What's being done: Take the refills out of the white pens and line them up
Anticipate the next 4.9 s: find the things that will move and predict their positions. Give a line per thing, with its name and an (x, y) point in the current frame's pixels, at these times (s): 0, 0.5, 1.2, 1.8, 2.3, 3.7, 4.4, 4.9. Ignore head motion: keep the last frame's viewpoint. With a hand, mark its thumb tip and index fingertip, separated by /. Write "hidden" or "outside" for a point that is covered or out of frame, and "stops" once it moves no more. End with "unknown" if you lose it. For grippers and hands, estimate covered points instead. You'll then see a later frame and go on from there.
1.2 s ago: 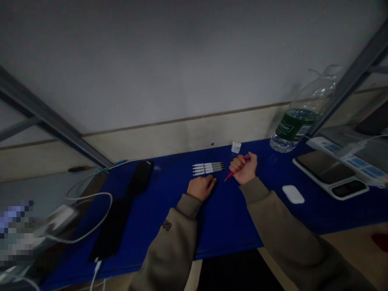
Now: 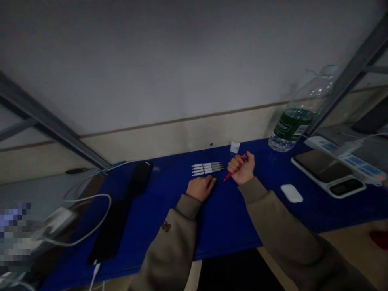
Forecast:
red pen: (235, 167) (234, 169) (224, 164) (194, 166) hidden (176, 170) stops
left hand: (217, 180)/(211, 184) (217, 179)/(212, 184) (221, 177)/(220, 182) (191, 162)/(193, 163) unknown
right hand: (246, 152)/(244, 164) (244, 153)/(243, 165) (231, 149)/(225, 155) (208, 174)/(206, 171) (210, 173)/(208, 171) (211, 178)/(212, 175) (210, 172)/(209, 170) (210, 173)/(206, 171)

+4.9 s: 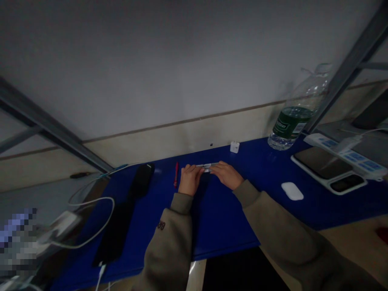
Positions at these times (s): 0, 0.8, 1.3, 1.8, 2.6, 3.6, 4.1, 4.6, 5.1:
thin pen refill: hidden hidden hidden hidden (214, 163) (230, 160) (233, 153) stops
left hand: (204, 170)/(203, 171) (206, 173)/(204, 170) (207, 173)/(207, 171) (207, 173)/(208, 170) (204, 171)/(202, 175) (205, 170)/(199, 180) (207, 172)/(203, 178) (213, 177)/(212, 176) (206, 171)/(206, 171)
right hand: (211, 173)/(207, 171) (213, 167)/(211, 163) (212, 168)/(209, 167) (212, 169)/(209, 166) (217, 161)/(215, 160) (231, 160)/(229, 158) (222, 158)/(219, 159) (208, 170)/(206, 177) (215, 162)/(208, 167)

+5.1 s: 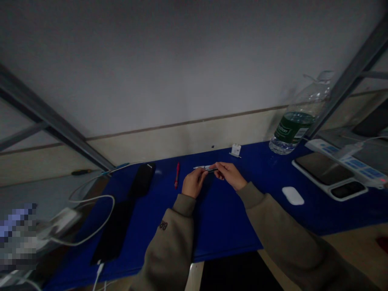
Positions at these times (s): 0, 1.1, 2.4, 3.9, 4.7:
right hand: (217, 163)/(210, 168) (217, 164)/(212, 164) (218, 165)/(212, 164) (218, 165)/(212, 164) (230, 154)/(212, 166)

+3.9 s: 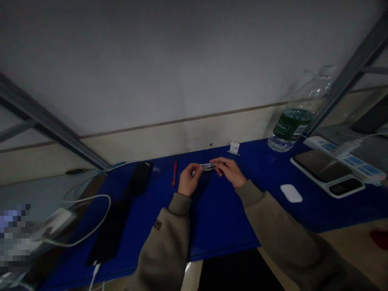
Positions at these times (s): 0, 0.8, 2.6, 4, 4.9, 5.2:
thin pen refill: (233, 154) (233, 154) (233, 154) (224, 163) (215, 162) (216, 163)
left hand: (202, 168)/(203, 169) (201, 167)/(201, 168) (211, 174)/(204, 181) (209, 173)/(202, 180) stops
right hand: (216, 163)/(210, 163) (228, 152)/(210, 164) unknown

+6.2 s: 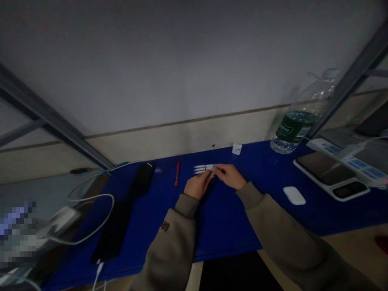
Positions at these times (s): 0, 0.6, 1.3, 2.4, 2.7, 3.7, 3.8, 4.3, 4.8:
white pen: (212, 171) (210, 172) (211, 172) (212, 172) (197, 171) (226, 171) (232, 167) (236, 169) (235, 170)
left hand: (213, 177)/(212, 173) (210, 176)/(210, 175) (212, 176)/(212, 176) (215, 176)/(214, 176) (198, 164)/(203, 170) (219, 178)/(216, 187) (215, 176)/(210, 185) stops
right hand: (213, 170)/(214, 175) (213, 173)/(215, 177) (214, 170)/(216, 178) (214, 167)/(218, 178) (207, 179)/(203, 172) (232, 153)/(229, 162) (240, 150)/(237, 164) (248, 152)/(245, 166) (248, 152)/(244, 167)

